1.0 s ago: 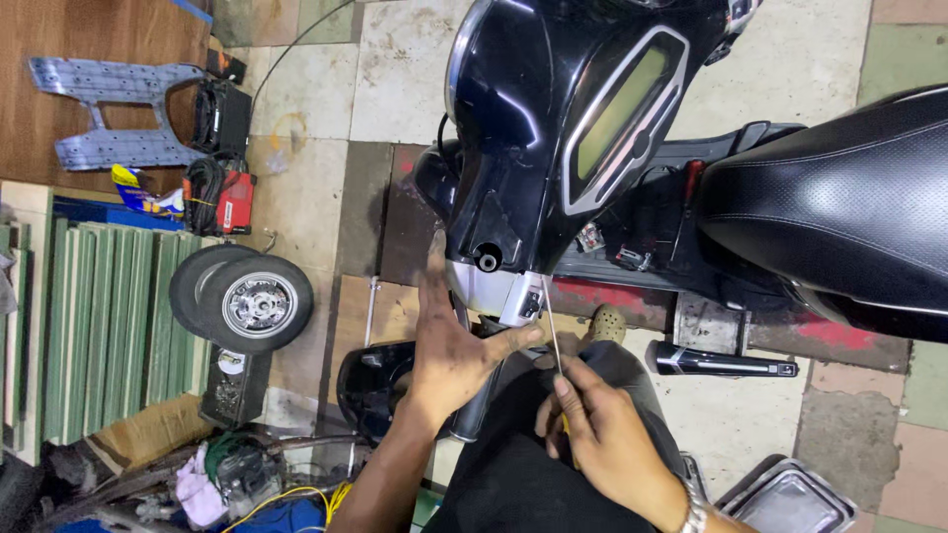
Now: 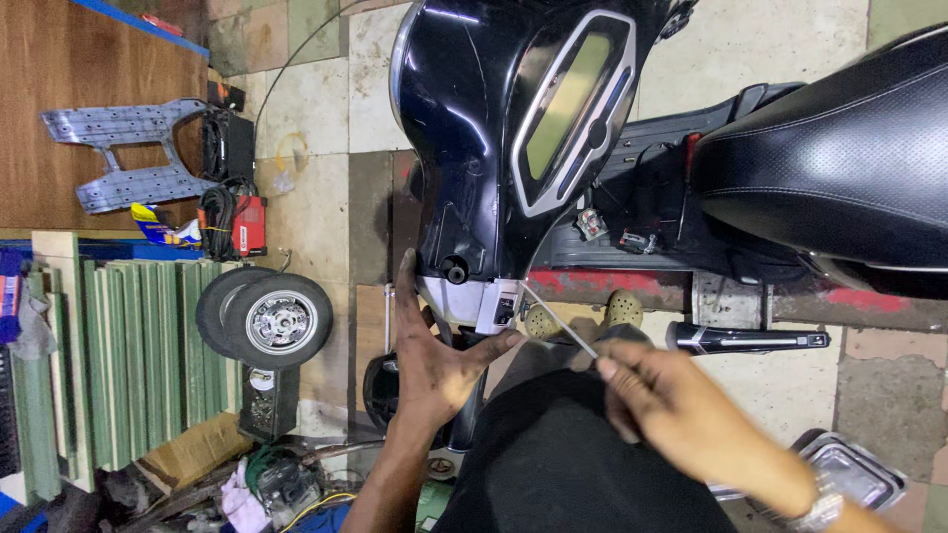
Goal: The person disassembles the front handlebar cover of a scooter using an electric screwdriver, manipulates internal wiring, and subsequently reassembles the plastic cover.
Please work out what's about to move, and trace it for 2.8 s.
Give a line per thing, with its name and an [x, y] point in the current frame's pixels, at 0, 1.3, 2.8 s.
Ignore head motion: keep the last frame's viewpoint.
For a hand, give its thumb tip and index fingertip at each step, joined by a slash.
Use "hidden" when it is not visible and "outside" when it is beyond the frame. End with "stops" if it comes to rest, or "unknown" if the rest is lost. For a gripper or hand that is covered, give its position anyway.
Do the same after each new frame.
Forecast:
screwdriver with yellow handle: [590, 349] [530, 292] [535, 314]
left hand: [519, 337]/[405, 256] [481, 337]/[417, 238] [433, 323]/[441, 309]
right hand: [599, 360]/[588, 381] [504, 342]/[545, 248] [494, 322]/[530, 261]

